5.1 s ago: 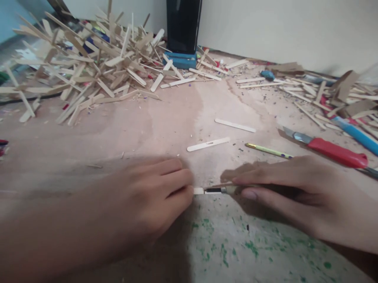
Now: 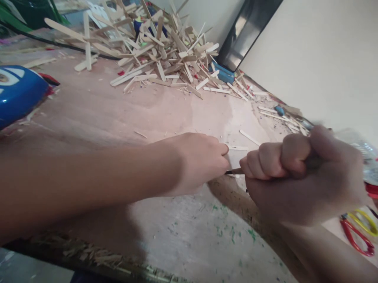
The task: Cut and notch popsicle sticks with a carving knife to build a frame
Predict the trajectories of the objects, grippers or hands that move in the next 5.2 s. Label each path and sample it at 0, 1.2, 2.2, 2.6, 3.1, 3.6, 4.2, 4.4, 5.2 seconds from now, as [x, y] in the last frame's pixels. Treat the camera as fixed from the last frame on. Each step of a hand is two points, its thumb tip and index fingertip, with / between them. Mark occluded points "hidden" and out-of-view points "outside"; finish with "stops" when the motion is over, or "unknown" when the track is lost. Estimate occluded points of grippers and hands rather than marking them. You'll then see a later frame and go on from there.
wooden-handled carving knife: [275, 166] [281, 168] [270, 166] [271, 177] [270, 158] [263, 156] [284, 163] [284, 163] [288, 160]
notched popsicle stick: [229, 175] [229, 174] [223, 172] stops
left hand: [199, 174]/[205, 174] [199, 171]/[204, 174] [200, 170]/[202, 173] [201, 172]/[203, 174] [209, 169]/[215, 175] [201, 165]/[199, 177] [201, 166]/[218, 176] [195, 166]/[203, 177] [200, 167]/[201, 180]
right hand: [292, 130]/[307, 173] [308, 133]/[318, 176] [288, 111]/[292, 159] [306, 101]/[291, 152] [304, 112]/[293, 159] [288, 111]/[294, 153] [359, 90]/[298, 163] [360, 90]/[300, 165] [358, 88]/[303, 159]

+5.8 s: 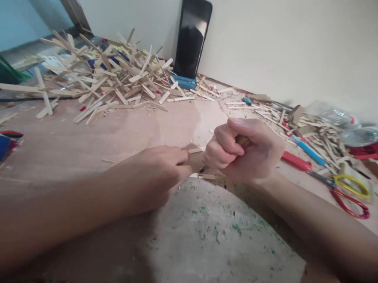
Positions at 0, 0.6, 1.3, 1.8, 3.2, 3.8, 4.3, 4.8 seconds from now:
wooden-handled carving knife: [227, 153] [223, 147] [233, 147] [228, 153] [208, 159] [223, 150] [221, 153] [216, 165]
notched popsicle stick: [198, 175] [191, 166] [193, 167] [193, 178] [194, 174] [195, 174] [194, 174] hidden
left hand: [174, 173]/[175, 186] [178, 163]/[178, 170] [176, 162]/[176, 172] [173, 173]/[177, 181] [177, 174]/[176, 187] [181, 175]/[182, 183] [182, 174]/[185, 182] unknown
right hand: [232, 92]/[248, 149] [224, 96]/[244, 139] [258, 76]/[251, 147] [238, 90]/[251, 153] [209, 110]/[240, 150] [217, 110]/[242, 156] [208, 117]/[237, 159] [201, 131]/[238, 169]

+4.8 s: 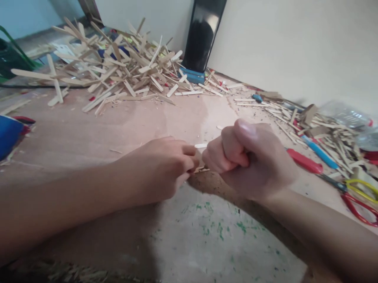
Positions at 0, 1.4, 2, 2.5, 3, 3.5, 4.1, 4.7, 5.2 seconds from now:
wooden-handled carving knife: [230, 159] [229, 152] [233, 152] [225, 159] [234, 158] [252, 160] [239, 180] [234, 176] [229, 179]
notched popsicle stick: hidden [200, 170] [202, 170] [201, 170] [201, 171] [203, 169] [200, 183] stops
right hand: [219, 120]/[252, 165] [208, 111]/[247, 157] [218, 110]/[252, 157] [205, 117]/[252, 166] [231, 119]/[251, 168] [223, 163]/[231, 179] [221, 181]/[215, 184] [220, 177]/[221, 189] [213, 187]/[226, 201]

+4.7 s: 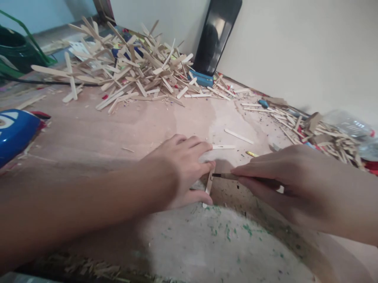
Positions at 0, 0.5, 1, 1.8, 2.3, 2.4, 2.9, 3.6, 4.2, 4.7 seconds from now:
wooden-handled carving knife: [245, 180] [240, 182] [236, 183] [242, 178] [241, 163] [242, 161] [241, 175] [235, 177] [229, 176] [235, 176]
notched popsicle stick: [209, 186] [209, 185] [209, 185] [208, 187] [203, 190] [206, 193] [216, 175] stops
left hand: [211, 198]/[210, 166] [211, 199]/[208, 167] [211, 200]/[209, 168] [211, 201]/[211, 167] [195, 164]/[202, 177] [195, 168]/[197, 181] [200, 164]/[202, 177] [210, 167]/[205, 176] [201, 173]/[195, 183] [201, 176]/[191, 188]
right hand: [232, 180]/[230, 192] [226, 190]/[235, 203] [234, 186]/[234, 203] [247, 178]/[228, 174] [237, 161]/[227, 168] [238, 157]/[228, 162] [242, 173]/[225, 169] [254, 180]/[231, 174] [249, 183]/[232, 181] [238, 175]/[224, 176]

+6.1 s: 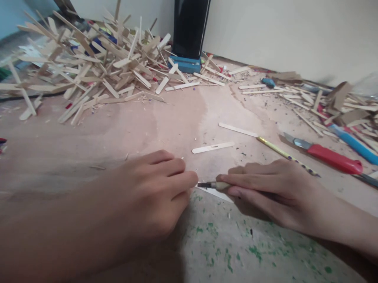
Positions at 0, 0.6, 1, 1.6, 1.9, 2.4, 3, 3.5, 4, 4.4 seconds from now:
wooden-handled carving knife: [230, 187] [232, 185] [237, 180] [236, 180] [238, 185] [233, 187] [237, 187] [236, 183] [234, 186] [230, 187]
notched popsicle stick: [208, 190] [209, 190] [212, 190] [211, 187] [211, 188] [207, 192] [206, 191] [202, 189] stops
left hand: [188, 190]/[181, 203] [190, 190]/[187, 199] [199, 187]/[185, 202] [195, 177]/[185, 192] [197, 181]/[192, 186] [190, 174]/[192, 188] [181, 172]/[190, 187] [193, 194]/[194, 207] [197, 193]/[199, 189] [169, 180]/[180, 201]
right hand: [230, 189]/[212, 187] [231, 186]/[215, 187] [232, 180]/[225, 188] [234, 180]/[233, 198] [234, 186]/[221, 189] [230, 188]/[219, 197] [234, 193]/[225, 201] [232, 187]/[224, 195] [233, 191]/[223, 195] [229, 189]/[219, 194]

